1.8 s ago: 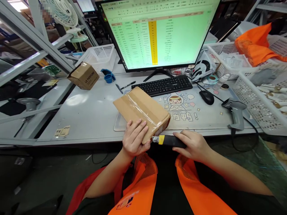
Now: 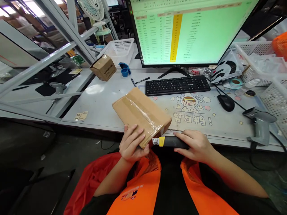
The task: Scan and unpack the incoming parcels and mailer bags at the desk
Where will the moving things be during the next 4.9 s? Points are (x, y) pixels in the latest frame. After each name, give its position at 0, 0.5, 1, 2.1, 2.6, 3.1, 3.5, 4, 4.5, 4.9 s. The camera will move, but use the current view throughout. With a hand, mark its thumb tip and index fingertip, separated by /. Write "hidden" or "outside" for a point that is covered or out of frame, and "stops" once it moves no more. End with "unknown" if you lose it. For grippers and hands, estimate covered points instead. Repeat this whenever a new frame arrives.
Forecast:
brown cardboard shipping box: (142, 116) (141, 116) (141, 119) (156, 110) (156, 112) (154, 113) (142, 120) (138, 114) (139, 122) (138, 120)
black and yellow utility knife: (172, 142) (172, 142) (220, 125) (180, 109) (160, 107) (225, 119) (202, 114) stops
left hand: (147, 144)/(146, 138) (144, 142)/(145, 138) (135, 137)/(130, 122) (169, 126)/(162, 116) (169, 125)/(162, 117) (158, 126)/(154, 118) (146, 145)/(142, 126) (148, 134)/(146, 126) (131, 143)/(133, 134) (129, 139)/(132, 132)
right hand: (175, 149)/(174, 135) (174, 149)/(174, 134) (220, 129)/(218, 119) (174, 113)/(189, 115) (162, 108)/(170, 108) (215, 121)/(222, 121) (185, 120)/(187, 111) (154, 130)/(147, 122) (137, 147)/(141, 139) (142, 143)/(138, 142)

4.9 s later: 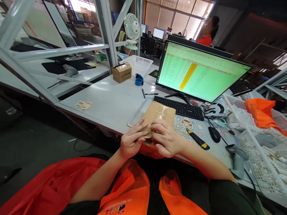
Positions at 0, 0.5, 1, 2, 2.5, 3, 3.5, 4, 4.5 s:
brown cardboard shipping box: (157, 124) (156, 124) (156, 126) (151, 127) (149, 129) (148, 133) (157, 131) (155, 126) (159, 133)
black and yellow utility knife: (197, 139) (197, 139) (197, 139) (198, 122) (172, 111) (207, 105) (206, 115) (205, 130) (205, 130)
left hand: (144, 138)/(149, 132) (142, 139)/(146, 133) (140, 137)/(145, 133) (138, 128)/(139, 119) (138, 126)/(137, 116) (136, 128)/(138, 118) (146, 128)/(148, 122) (140, 100)/(139, 106) (150, 131)/(152, 122)
right hand: (155, 145)/(151, 143) (159, 145)/(162, 143) (168, 142)/(168, 143) (198, 126)/(193, 119) (172, 114)/(174, 112) (203, 104)/(211, 105) (181, 131)/(179, 122) (155, 143)/(157, 128) (172, 174)/(165, 160)

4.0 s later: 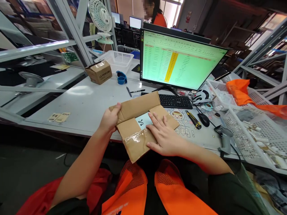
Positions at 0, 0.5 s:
brown cardboard shipping box: (143, 125) (149, 132)
left hand: (122, 101)/(124, 107) (138, 132)/(139, 122)
right hand: (146, 143)/(147, 127) (167, 170)/(159, 157)

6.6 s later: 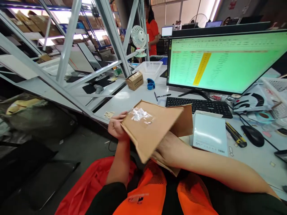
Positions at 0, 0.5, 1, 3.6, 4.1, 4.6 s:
brown cardboard shipping box: (155, 131) (134, 113) (122, 101) stops
pale blue product box: hidden (200, 119) (213, 129) (171, 97) (175, 106) (172, 104)
flat pale blue packet: (210, 134) (210, 134) (210, 134) (210, 134) (210, 134) (189, 133)
right hand: (148, 154)/(141, 143) (219, 132)/(233, 118) (229, 133)/(230, 127) (277, 162)/(280, 166) unknown

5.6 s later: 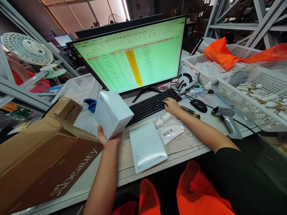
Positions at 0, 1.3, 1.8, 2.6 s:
left hand: (98, 125)/(106, 118) (97, 126)/(101, 119) stops
right hand: (165, 104)/(163, 102) (166, 104)/(167, 102) (167, 103)/(167, 99) (157, 101)/(157, 98)

